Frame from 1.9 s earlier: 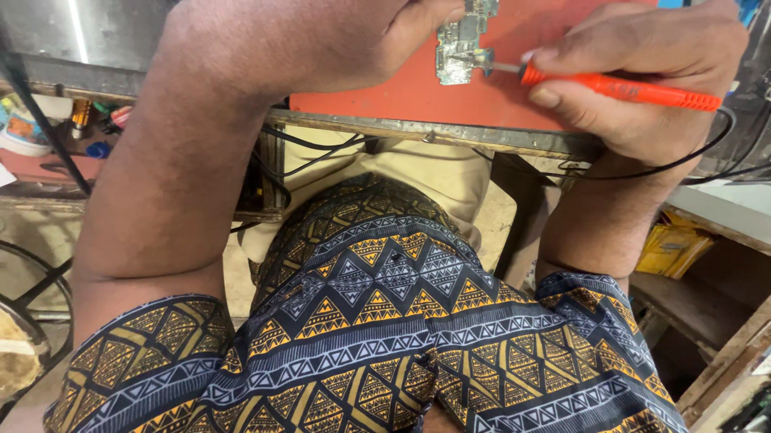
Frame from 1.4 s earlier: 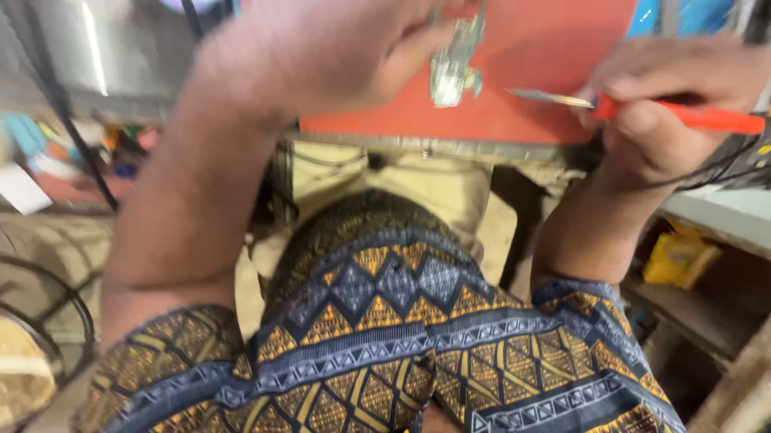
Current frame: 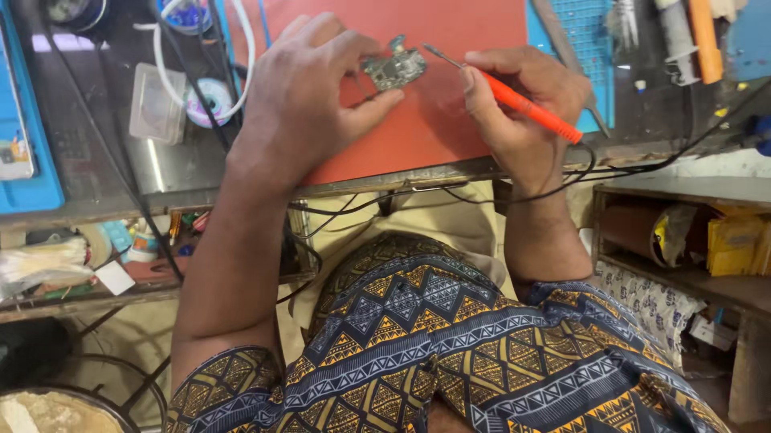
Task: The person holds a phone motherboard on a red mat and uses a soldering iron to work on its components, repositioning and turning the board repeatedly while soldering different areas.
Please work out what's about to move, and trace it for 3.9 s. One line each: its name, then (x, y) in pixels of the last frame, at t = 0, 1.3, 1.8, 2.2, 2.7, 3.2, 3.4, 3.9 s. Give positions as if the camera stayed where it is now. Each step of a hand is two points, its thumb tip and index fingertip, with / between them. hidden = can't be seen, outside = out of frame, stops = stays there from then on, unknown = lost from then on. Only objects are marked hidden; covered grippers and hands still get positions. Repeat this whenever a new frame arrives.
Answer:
small phone motherboard: (393, 69) (383, 87) (386, 96) (385, 97) (384, 97) (384, 90) (379, 84) (375, 82)
orange-handled soldering iron: (508, 97) (471, 103) (501, 74) (487, 78) (485, 80) (478, 103) (472, 100) (471, 95)
left hand: (393, 99)/(376, 56) (368, 118)/(378, 70) (375, 124)/(379, 80) (371, 123)/(382, 82) (369, 123)/(383, 82) (370, 115)/(379, 76) (362, 108)/(375, 69) (349, 99)/(369, 67)
right hand: (470, 72)/(473, 64) (430, 104)/(439, 74) (452, 74)/(457, 85) (439, 78)/(445, 86) (436, 78)/(443, 85) (437, 95)/(440, 84) stops

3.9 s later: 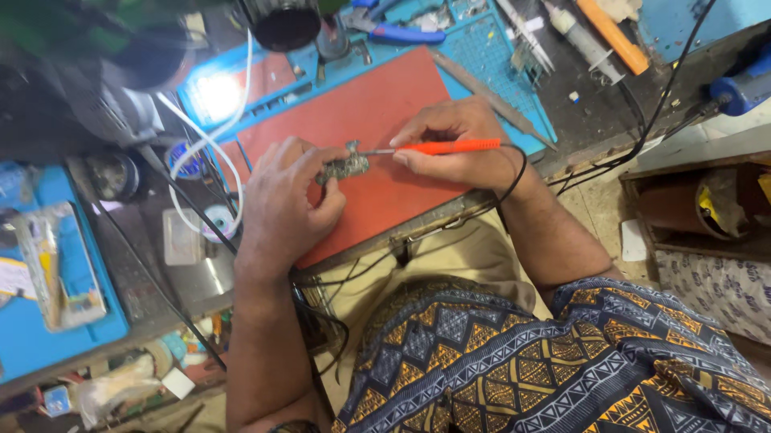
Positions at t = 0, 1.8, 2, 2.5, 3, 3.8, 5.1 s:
orange-handled soldering iron: (434, 148) (368, 185) (357, 195) (353, 198) (355, 197) (399, 167) (460, 154)
left hand: (333, 183)/(341, 154) (549, 11)/outside (564, 44)/outside (583, 106)/(599, 67) (579, 110)/(588, 80) unknown
right hand: (407, 159)/(400, 147) (347, 192)/(339, 175) (338, 203)/(333, 184) (334, 204)/(330, 186) (334, 203)/(330, 183) (370, 175)/(369, 161) (426, 165)/(421, 153)

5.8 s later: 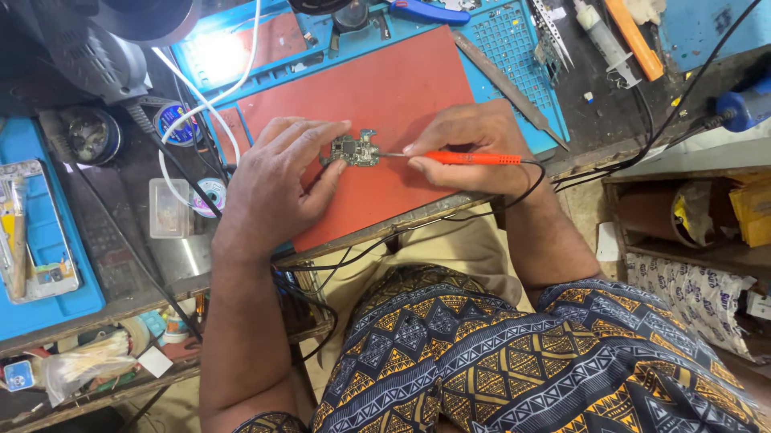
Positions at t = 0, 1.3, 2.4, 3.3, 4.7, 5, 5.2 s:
small phone motherboard: (353, 150) (346, 162) (345, 161) (347, 160) (346, 163) stops
orange-handled soldering iron: (453, 158) (450, 176) (443, 177) (442, 184) (434, 188) (442, 182) (451, 170)
left hand: (342, 169)/(344, 124) (349, 182)/(348, 116) (357, 182)/(331, 92) (360, 184)/(332, 93) (363, 187)/(330, 96) (356, 191)/(334, 97) (336, 204)/(334, 101)
right hand: (424, 165)/(416, 152) (416, 162)/(417, 153) (405, 171)/(403, 160) (407, 167)/(404, 155) (395, 178)/(390, 163) (405, 169)/(404, 155) (410, 163)/(414, 146)

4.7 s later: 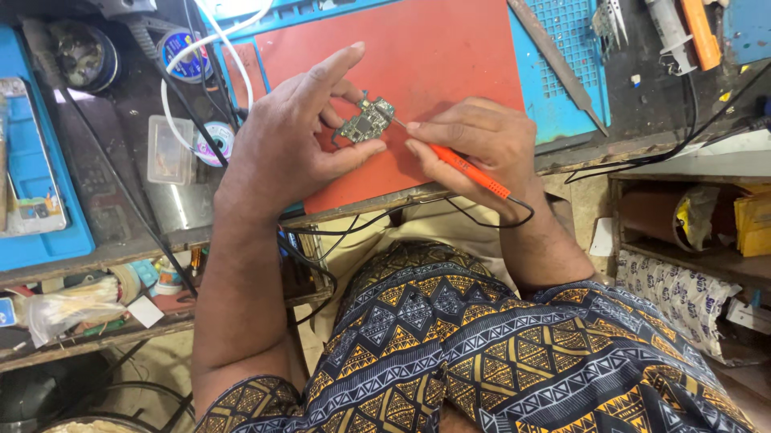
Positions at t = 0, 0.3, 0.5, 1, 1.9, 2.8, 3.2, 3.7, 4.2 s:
small phone motherboard: (365, 123) (366, 124) (365, 127) (372, 129) (399, 120) (395, 124) stops
orange-handled soldering iron: (455, 161) (464, 155) (475, 143) (481, 122) (502, 123) (494, 131) (490, 135) (490, 135) (481, 133)
left hand: (378, 152)/(356, 44) (371, 155)/(360, 46) (349, 167)/(361, 50) (368, 170)/(356, 51) (418, 146)/(378, 25) (412, 160)/(373, 36) (411, 161)/(372, 38) stops
right hand: (414, 146)/(412, 128) (425, 137)/(427, 122) (432, 131)/(439, 113) (437, 102)/(440, 100) (457, 107)/(460, 100) (446, 112)/(449, 103) (445, 113)/(446, 103) (441, 114)/(443, 104) (438, 115)/(440, 106)

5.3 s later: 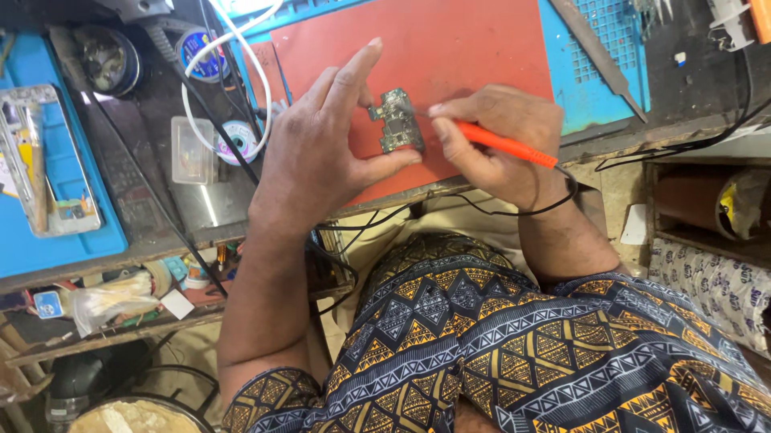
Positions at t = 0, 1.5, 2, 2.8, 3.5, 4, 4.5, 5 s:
small phone motherboard: (398, 123) (391, 136) (395, 109) (398, 97) stops
orange-handled soldering iron: (484, 137) (508, 116) (522, 122) (481, 150) (486, 142) (484, 141) (486, 132) (486, 139)
left hand: (415, 162)/(372, 37) (402, 185)/(371, 42) (425, 131)/(375, 22) (363, 117)/(349, 66) (369, 111)/(364, 44) (368, 111)/(366, 46) stops
right hand: (436, 117)/(440, 108) (464, 95)/(464, 91) (472, 97)/(475, 95) (438, 136)/(439, 127) stops

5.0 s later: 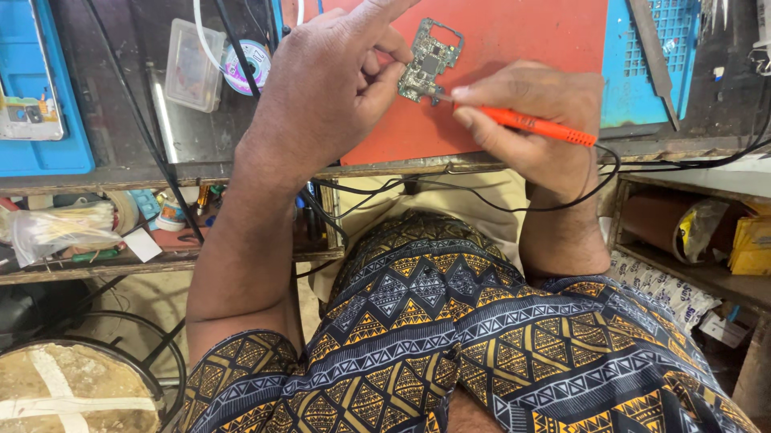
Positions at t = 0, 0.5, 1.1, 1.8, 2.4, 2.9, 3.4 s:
left hand: (397, 63)/outside (395, 64)/outside (392, 64)/outside (392, 65)/(411, 5) (395, 66)/(410, 14) (396, 65)/(404, 29) (399, 64)/(403, 37)

